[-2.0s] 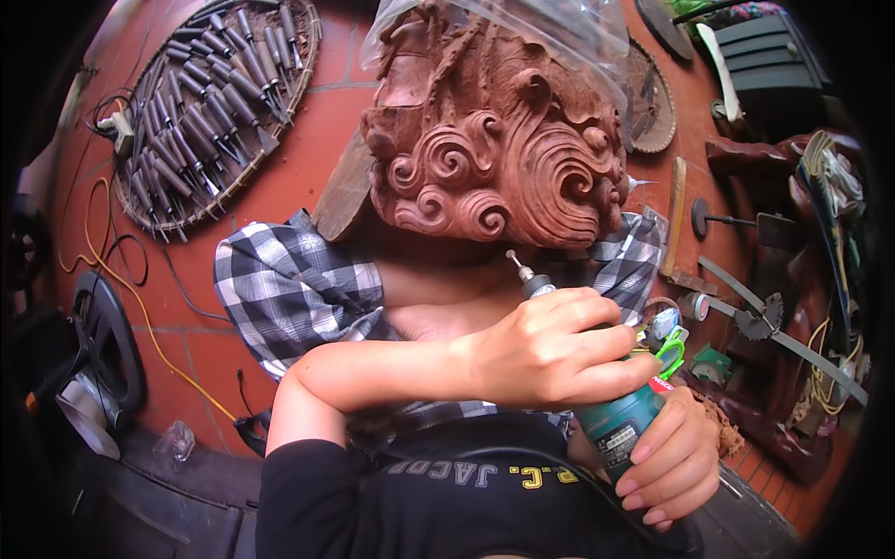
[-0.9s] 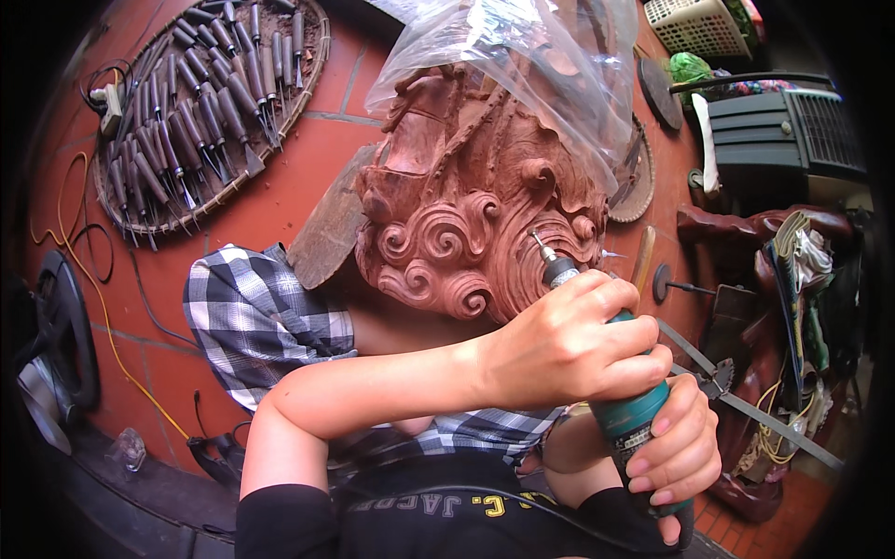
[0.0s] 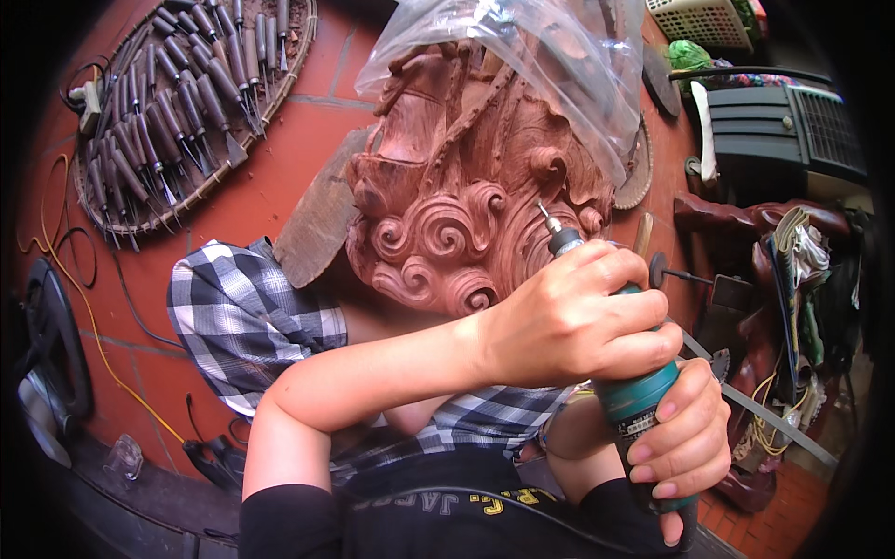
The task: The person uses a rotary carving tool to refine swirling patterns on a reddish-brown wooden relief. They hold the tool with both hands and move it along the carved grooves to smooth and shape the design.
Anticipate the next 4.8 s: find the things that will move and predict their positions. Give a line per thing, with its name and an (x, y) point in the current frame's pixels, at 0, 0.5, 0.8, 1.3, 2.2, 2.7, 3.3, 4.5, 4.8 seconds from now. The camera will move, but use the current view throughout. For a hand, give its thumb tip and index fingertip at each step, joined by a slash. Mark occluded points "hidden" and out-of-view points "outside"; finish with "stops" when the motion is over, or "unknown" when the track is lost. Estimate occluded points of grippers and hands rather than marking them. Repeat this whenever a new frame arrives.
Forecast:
teal rotary carving tool: (628, 373) (616, 360) (626, 350) (639, 341) (622, 353) (630, 341) (578, 367) stops
left hand: (635, 355)/(657, 338) (622, 345)/(646, 324) (634, 336)/(652, 314) (645, 324)/(667, 309) (630, 338)/(651, 317) (637, 324)/(657, 313) (601, 356)/(613, 352) (602, 341)/(616, 341) (606, 346)/(618, 345)
right hand: (654, 543)/(654, 494) (669, 506)/(652, 477) (677, 495)/(666, 472) (669, 534)/(681, 469) (680, 501)/(661, 472) (681, 542)/(666, 470) (559, 546)/(558, 506) (559, 546)/(565, 500) outside/(581, 502)

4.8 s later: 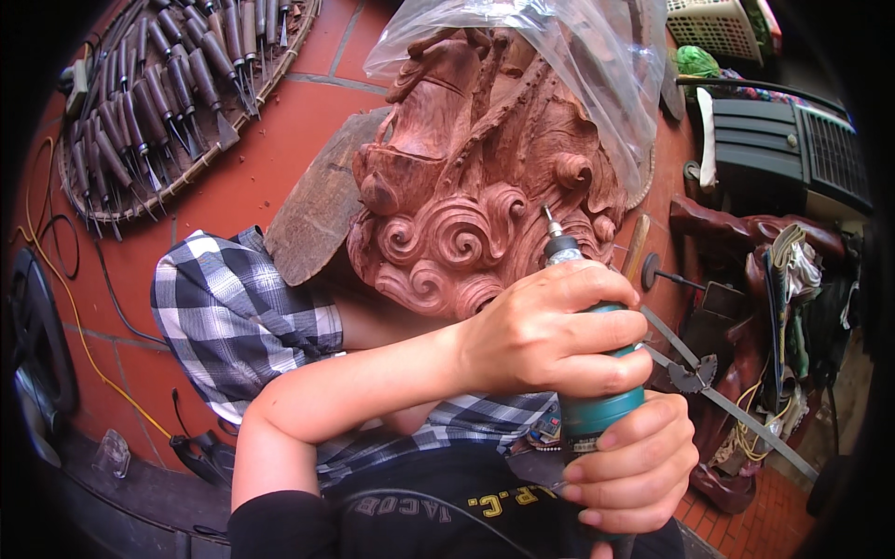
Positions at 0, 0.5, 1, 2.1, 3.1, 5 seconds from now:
teal rotary carving tool: (598, 384) (615, 371) (602, 382) (618, 377) (617, 383) (639, 392)
left hand: (617, 363)/(631, 365) (631, 350)/(647, 348) (619, 359)/(634, 358) (625, 362)/(649, 349) (624, 372)/(651, 355) (647, 371)/(670, 360)
right hand: outside/(591, 517) outside/(604, 503) outside/(594, 512) (637, 524)/(628, 502) (652, 491)/(642, 498) (669, 547)/(660, 506)

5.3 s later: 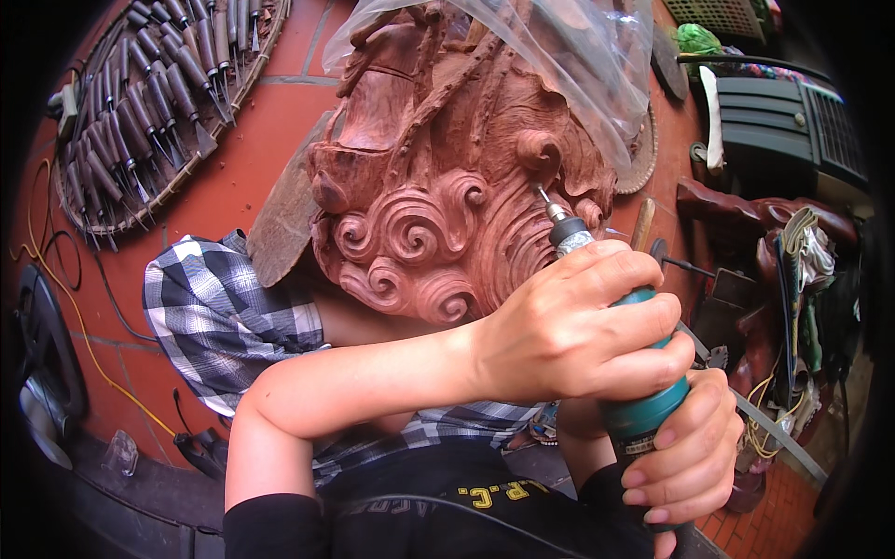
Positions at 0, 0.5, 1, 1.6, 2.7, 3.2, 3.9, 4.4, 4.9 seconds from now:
teal rotary carving tool: (636, 382) (654, 368) (634, 379) (651, 369) (632, 380) (661, 364) (630, 379) (644, 368) (615, 387)
left hand: (646, 358)/(667, 346) (659, 344)/(683, 332) (642, 357)/(667, 344) (654, 349)/(680, 332) (638, 358)/(665, 342) (665, 341)/(688, 328) (640, 358)/(661, 347) (654, 345)/(674, 335) (626, 360)/(650, 355)
right hand: outside/(653, 517) (680, 558)/(670, 511) outside/(657, 515) (684, 520)/(665, 498) (675, 530)/(655, 501) (688, 526)/(677, 495) (658, 518)/(644, 504) (645, 542)/(647, 503) (637, 516)/(624, 509)

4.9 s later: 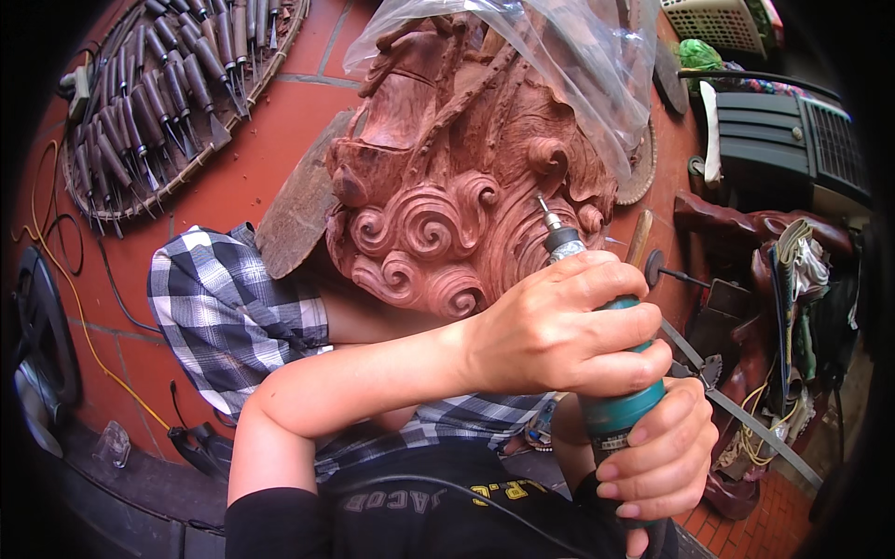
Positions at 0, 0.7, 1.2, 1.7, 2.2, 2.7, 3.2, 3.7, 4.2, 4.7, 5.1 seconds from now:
teal rotary carving tool: (615, 384) (624, 374) (626, 380) (651, 363) (636, 372) (652, 363) (623, 379) (620, 398) (654, 410) (633, 390) (624, 391)
left hand: (625, 360)/(649, 354) (637, 353)/(656, 348) (634, 362)/(656, 348) (658, 343)/(677, 332) (643, 356)/(663, 343) (659, 337)/(678, 331) (631, 356)/(652, 349) (626, 376)/(649, 365) (666, 388)/(679, 379) (638, 368)/(659, 350) (625, 371)/(651, 351)
right hand: (640, 508)/(626, 502) (641, 524)/(628, 502) (656, 529)/(641, 501) (672, 522)/(664, 493) (661, 518)/(653, 494) (659, 540)/(664, 497) (641, 533)/(633, 502) (662, 536)/(645, 510) (668, 543)/(677, 518) (684, 528)/(667, 499) (692, 524)/(667, 495)

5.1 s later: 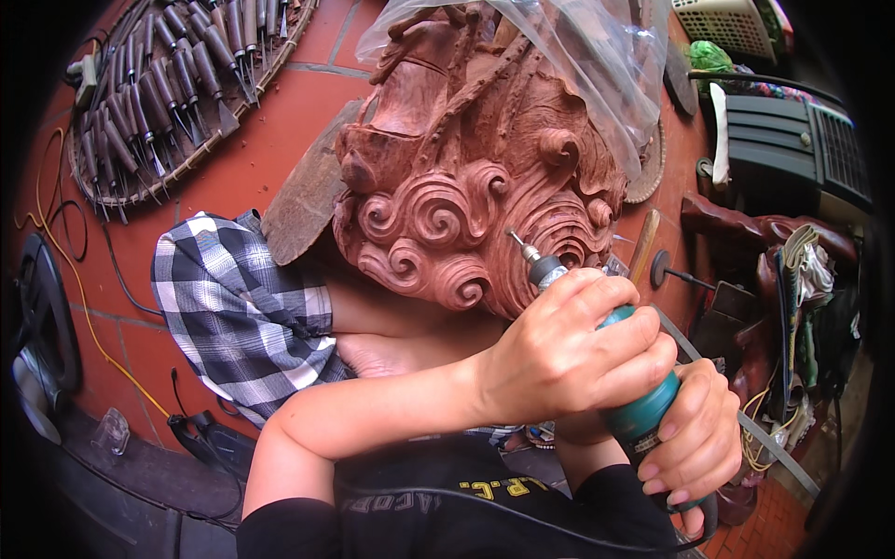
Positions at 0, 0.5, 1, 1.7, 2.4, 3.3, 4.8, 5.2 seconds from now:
teal rotary carving tool: (629, 387) (656, 353) (651, 358) (655, 356) (646, 366) (657, 355) (652, 358) (634, 370)
left hand: (631, 367)/(657, 347) (659, 336)/(679, 312) (655, 340)/(675, 320) (657, 340)/(677, 317) (649, 350)/(670, 328) (661, 338)/(679, 324) (656, 340)/(675, 327) (642, 354)/(663, 339)
right hand: (693, 524)/(669, 494) (702, 512)/(704, 469) (698, 515)/(701, 473) (703, 512)/(707, 469) (709, 508)/(691, 477) (663, 534)/(678, 488) (674, 527)/(675, 487) (677, 525)/(662, 491)

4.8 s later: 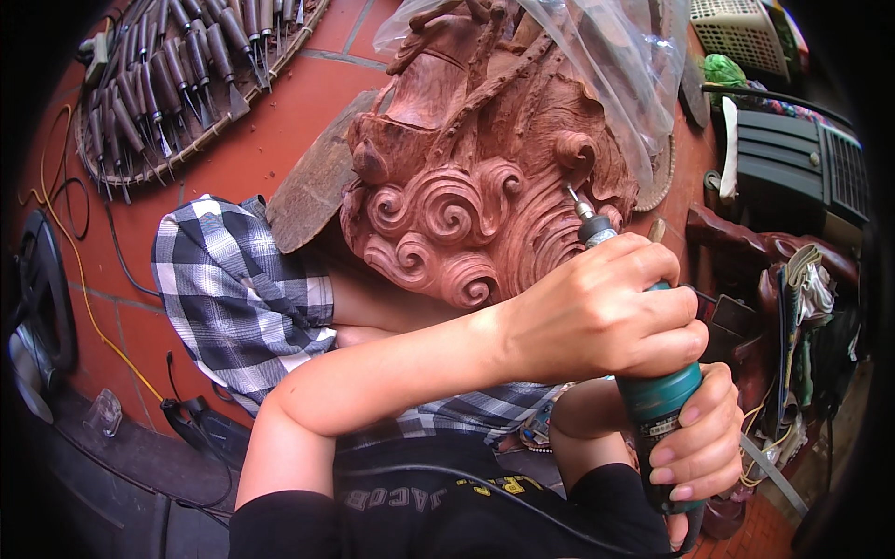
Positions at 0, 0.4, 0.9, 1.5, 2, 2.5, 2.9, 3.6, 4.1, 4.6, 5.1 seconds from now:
teal rotary carving tool: (654, 366) (637, 378) (624, 389) (652, 367) (632, 377) (624, 392) (649, 376) (643, 366) (626, 382) (647, 422) (656, 439)
left hand: (660, 349)/(679, 336) (645, 362)/(666, 347) (632, 373)/(653, 356) (659, 348)/(681, 334) (642, 360)/(664, 342) (631, 374)/(654, 355) (657, 360)/(680, 346) (650, 350)/(673, 336) (632, 366)/(655, 346) (655, 400)/(674, 389) (666, 422)/(683, 407)
right hand: (668, 536)/(671, 496) (670, 534)/(658, 499) (666, 535)/(651, 503) (683, 532)/(673, 489) (670, 537)/(658, 499) (666, 539)/(652, 505) (670, 540)/(673, 501) (663, 541)/(674, 493) (653, 543)/(658, 502) (685, 542)/(675, 521) (685, 552)/(690, 530)

